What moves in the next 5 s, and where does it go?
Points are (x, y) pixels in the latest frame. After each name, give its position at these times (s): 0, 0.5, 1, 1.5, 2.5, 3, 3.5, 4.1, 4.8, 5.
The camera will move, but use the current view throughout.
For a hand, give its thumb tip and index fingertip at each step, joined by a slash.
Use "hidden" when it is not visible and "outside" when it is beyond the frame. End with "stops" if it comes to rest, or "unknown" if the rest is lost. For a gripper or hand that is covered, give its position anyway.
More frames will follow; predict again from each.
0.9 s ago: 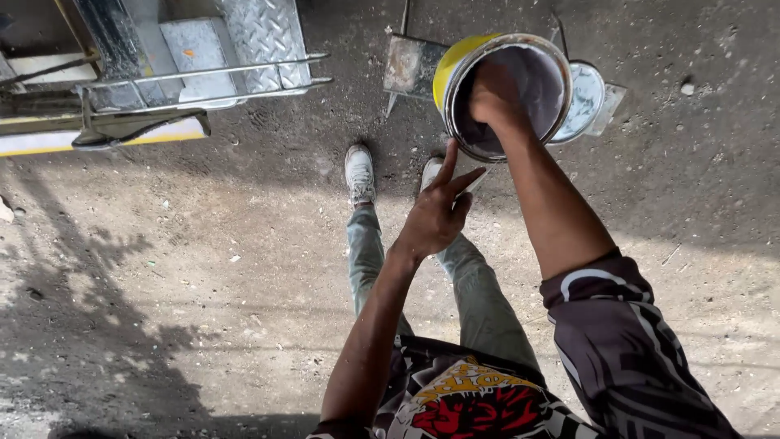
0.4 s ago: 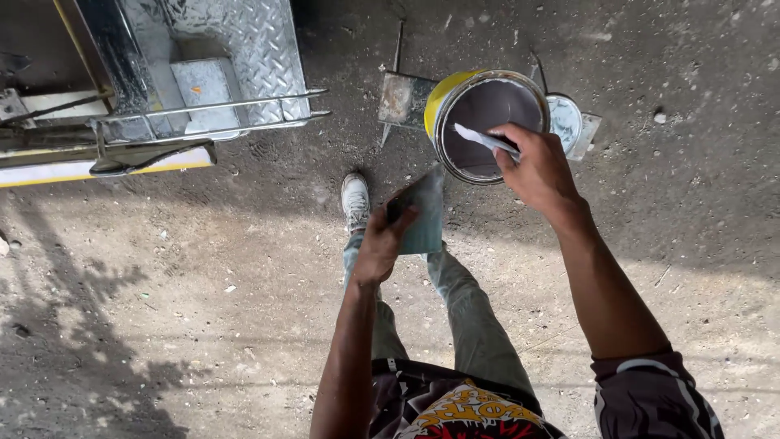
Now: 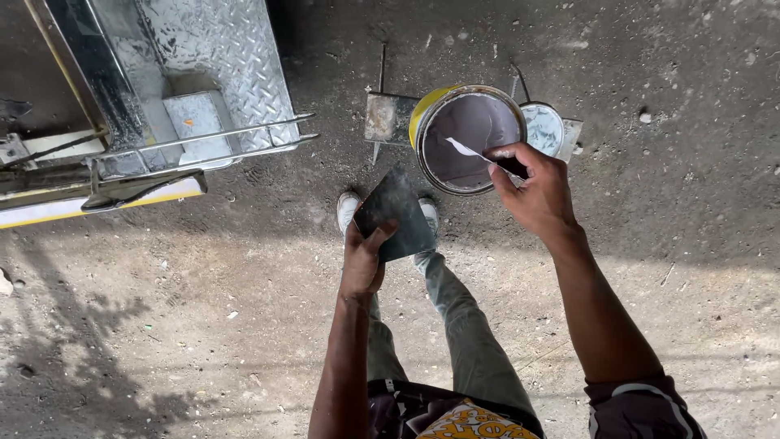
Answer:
dark metal scraper plate: (395, 217) (384, 204) (386, 193) (436, 140) (498, 278) (442, 259) (402, 257) (358, 279) (267, 425) outside
metal scraper with putty-coated edge: (490, 159) (453, 127) (488, 155) (539, 195) (529, 220) (464, 206) (410, 202) (357, 223) (228, 373) outside
round metal can lid: (536, 132) (536, 132) (536, 132) (536, 132) (536, 132) (518, 127) (542, 134) (473, 145) (411, 311) (411, 311)
left hand: (391, 224)/(382, 197) (383, 210)/(380, 197) (386, 202)/(381, 188) (422, 154)/(419, 176) (480, 270)/(489, 262) (428, 258)/(434, 250) (385, 255)/(394, 249) (337, 282)/(347, 272) (237, 437)/(248, 409) outside
right hand: (492, 169)/(493, 152) (472, 138)/(463, 123) (494, 165)/(494, 149) (544, 211)/(540, 193) (588, 225)/(562, 193) (518, 165)/(518, 161) (516, 205)/(515, 199) (445, 189)/(452, 139) (418, 202)/(415, 162) (335, 310)/(328, 274)

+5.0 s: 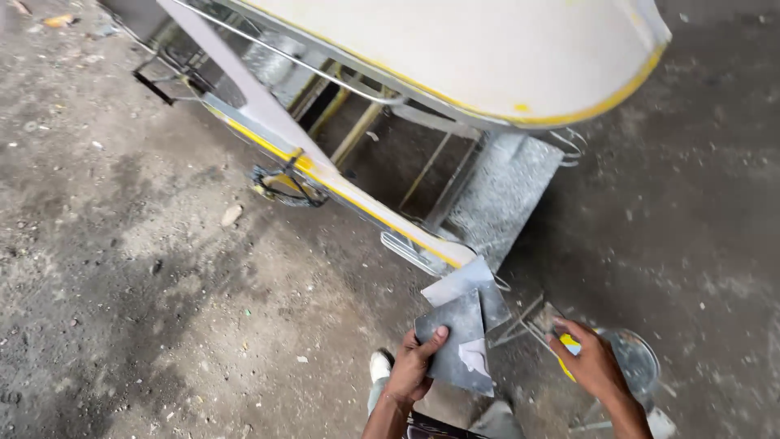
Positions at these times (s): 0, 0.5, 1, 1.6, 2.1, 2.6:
dark metal scraper plate: (455, 343) (378, 271) (323, 160) (322, 118) (374, 145) (443, 192)
metal scraper with putty-coated edge: (468, 293) (379, 213) (333, 104) (348, 67) (420, 95) (497, 147)
white hardener tube with red nozzle: hidden outside outside outside (433, 209) (482, 292)
left hand: (443, 329)/(451, 328) (358, 267)/(373, 262) (302, 152)/(317, 149) (306, 104)/(323, 111) (360, 128)/(377, 136) (430, 179)/(439, 184)
right hand: (549, 338)/(556, 320) (420, 267)/(422, 256) (350, 102)/(355, 91) outside (416, 185)/(454, 180) (464, 265)/(472, 268)

